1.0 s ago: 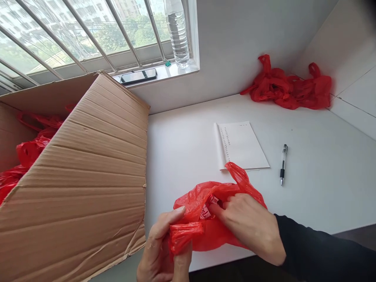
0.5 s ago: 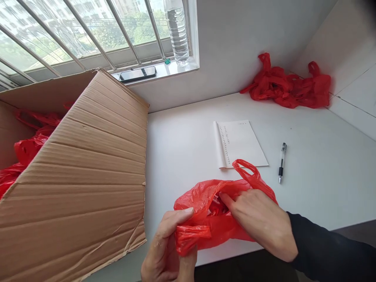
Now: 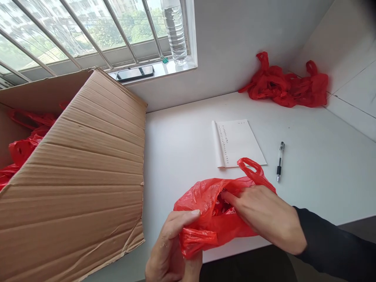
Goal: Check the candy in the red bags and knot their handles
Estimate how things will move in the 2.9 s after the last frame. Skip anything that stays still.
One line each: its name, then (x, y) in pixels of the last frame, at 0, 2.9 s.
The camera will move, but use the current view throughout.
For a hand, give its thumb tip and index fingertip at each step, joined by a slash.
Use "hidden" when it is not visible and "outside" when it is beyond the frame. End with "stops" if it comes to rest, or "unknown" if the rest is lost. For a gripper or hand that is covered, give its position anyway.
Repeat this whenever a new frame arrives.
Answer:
red plastic candy bag: (213, 211) (221, 230)
right hand: (249, 207)/(233, 206) (229, 217)/(208, 203)

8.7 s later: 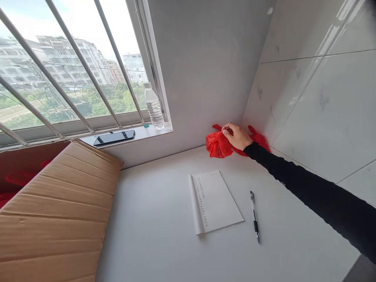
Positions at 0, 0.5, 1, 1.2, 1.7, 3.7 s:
red plastic candy bag: (219, 145) outside outside outside outside outside
right hand: (223, 131)/(222, 131) (220, 257)/(218, 266) outside outside (246, 255)/(243, 248) outside/(208, 254)

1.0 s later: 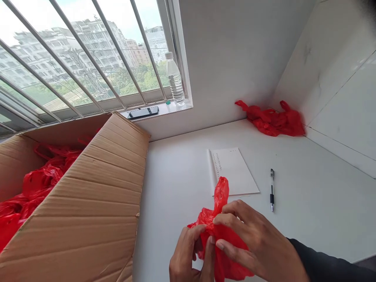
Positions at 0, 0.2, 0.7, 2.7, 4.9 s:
red plastic candy bag: (222, 243) (221, 245) (213, 231) (221, 241) (216, 228)
left hand: (209, 238)/(209, 232) (209, 239)/(210, 232) (174, 236)/(169, 227) (194, 268)/(199, 243) (180, 237)/(180, 228)
right hand: (221, 240)/(217, 231) (222, 232)/(218, 232) (253, 206)/(251, 202) (235, 237)/(219, 203) (251, 219)/(243, 226)

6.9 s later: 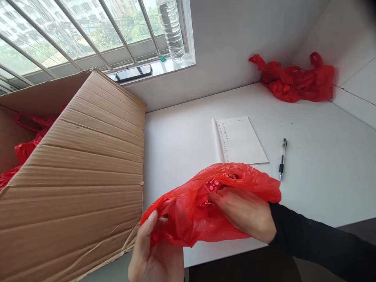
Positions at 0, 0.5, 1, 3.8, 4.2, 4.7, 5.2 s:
red plastic candy bag: (207, 207) (208, 209) (210, 210) (217, 210) (216, 209) (215, 207) (212, 208)
left hand: (154, 211)/(160, 211) (157, 218)/(159, 220) (159, 216)/(164, 215) (164, 212)/(173, 211) (165, 213)/(173, 210) (166, 212)/(175, 210) (165, 210)/(173, 207)
right hand: (224, 206)/(217, 207) (226, 206)/(218, 209) (231, 200)/(220, 200) (241, 215)/(244, 225) (239, 210)/(229, 207) (230, 206)/(213, 197) (216, 199)/(205, 189)

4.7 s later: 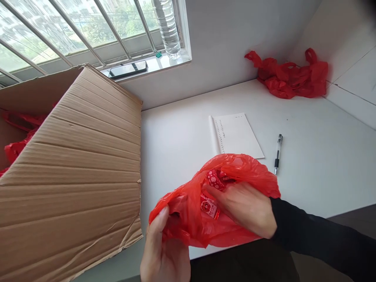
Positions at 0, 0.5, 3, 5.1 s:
red plastic candy bag: (211, 202) (209, 203) (214, 196) (217, 197)
left hand: (163, 207)/(172, 205) (162, 206)/(170, 203) (170, 205)/(176, 203) (174, 199)/(180, 197)
right hand: (226, 201)/(210, 192) (213, 194)/(203, 185) (222, 192)/(221, 194) (236, 187)/(223, 183)

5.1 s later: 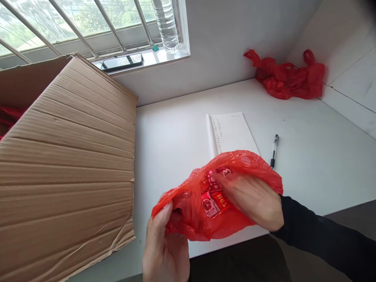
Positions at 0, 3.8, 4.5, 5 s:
red plastic candy bag: (213, 197) hidden hidden (225, 253)

